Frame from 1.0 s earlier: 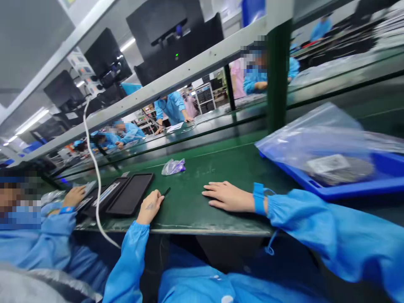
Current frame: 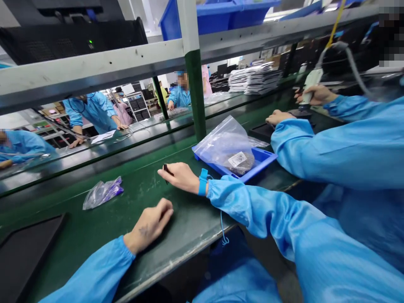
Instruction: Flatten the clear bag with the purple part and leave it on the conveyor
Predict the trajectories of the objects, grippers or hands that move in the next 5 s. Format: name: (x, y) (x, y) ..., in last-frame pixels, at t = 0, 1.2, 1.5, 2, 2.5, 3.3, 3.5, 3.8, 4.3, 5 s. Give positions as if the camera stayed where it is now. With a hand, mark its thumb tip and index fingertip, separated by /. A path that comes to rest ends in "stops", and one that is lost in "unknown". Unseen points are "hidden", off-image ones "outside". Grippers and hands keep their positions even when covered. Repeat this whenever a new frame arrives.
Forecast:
clear plastic bag with purple part: (103, 193) (107, 185) (117, 176) (126, 166) (135, 178) (140, 182) (132, 188) (139, 188) (134, 191) (136, 187)
black tweezers: (168, 172) (162, 180) (157, 170) (147, 164) (141, 166) (146, 175) (143, 182) (145, 189) (142, 194) (143, 197)
left hand: (170, 210)/(169, 211) (100, 187)/(93, 190) (111, 171)/(109, 177) (119, 152)/(117, 156) (124, 189)/(140, 184) (138, 184)/(138, 185) (120, 175)/(121, 177) (128, 180)/(128, 184) (119, 177)/(120, 178) (121, 179)/(121, 180)
right hand: (158, 172)/(167, 177) (159, 186)/(163, 191) (151, 175)/(152, 177) (140, 161)/(142, 166) (137, 172)/(141, 174) (144, 180)/(149, 180) (143, 188)/(144, 183) (154, 187)/(151, 189) (152, 189)/(151, 192) (153, 189)/(152, 192)

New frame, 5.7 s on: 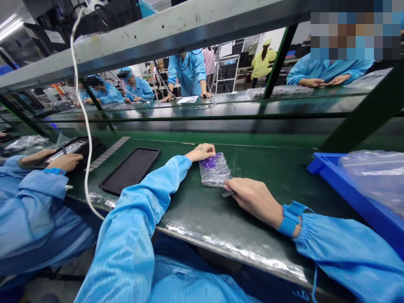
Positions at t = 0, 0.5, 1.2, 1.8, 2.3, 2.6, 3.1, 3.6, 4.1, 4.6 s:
clear plastic bag with purple part: (215, 170) (216, 167) (217, 167) (217, 167) (218, 163) (211, 160) (213, 165) (209, 157) stops
black tweezers: (228, 193) (219, 195) (220, 197) (220, 196) (221, 179) (209, 178) (229, 187) (244, 172) (260, 184) (260, 187)
left hand: (214, 154)/(213, 155) (214, 149)/(213, 152) (216, 150)/(213, 153) (215, 151)/(218, 149) (217, 148)/(219, 149) (209, 146)/(210, 146) (214, 153)/(217, 154) (213, 167)/(213, 169) (224, 178)/(223, 180) (233, 184)/(229, 188)
right hand: (228, 184)/(227, 189) (222, 188)/(212, 181) (225, 192)/(211, 183) (222, 192)/(212, 182) (224, 178)/(215, 170) (213, 176)/(203, 169) (231, 182)/(219, 175) (233, 170)/(225, 170) (243, 175)/(234, 175) (245, 179)/(234, 177)

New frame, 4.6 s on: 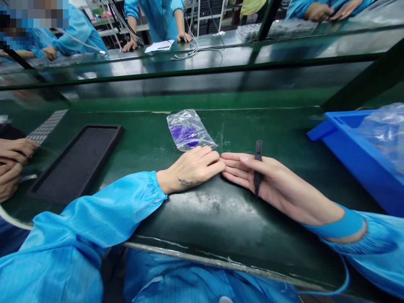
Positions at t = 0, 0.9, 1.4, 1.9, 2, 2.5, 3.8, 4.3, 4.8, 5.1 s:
black tweezers: (258, 167) (271, 171) (267, 173) stops
left hand: (221, 165)/(216, 169) (220, 161)/(222, 161) (216, 158)/(221, 159) (217, 159)/(221, 160) (218, 160)/(221, 160) (220, 162)/(220, 161) (229, 174)/(224, 171) (230, 173)/(223, 170) (229, 173)/(224, 169) (227, 173)/(224, 169)
right hand: (237, 156)/(222, 155) (270, 143)/(243, 168) (265, 147)/(242, 172) (261, 149)/(241, 174) stops

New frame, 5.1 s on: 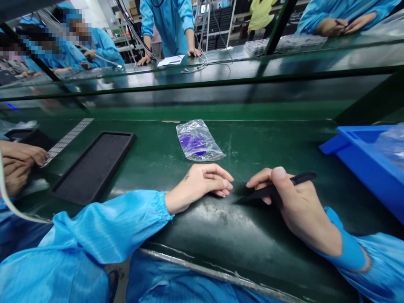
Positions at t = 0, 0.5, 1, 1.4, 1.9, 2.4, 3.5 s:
left hand: (234, 185)/(231, 180) (227, 175)/(232, 174) (226, 173)/(231, 171) (226, 175)/(231, 172) (229, 178)/(230, 173) (226, 182)/(234, 179) (222, 179)/(225, 175)

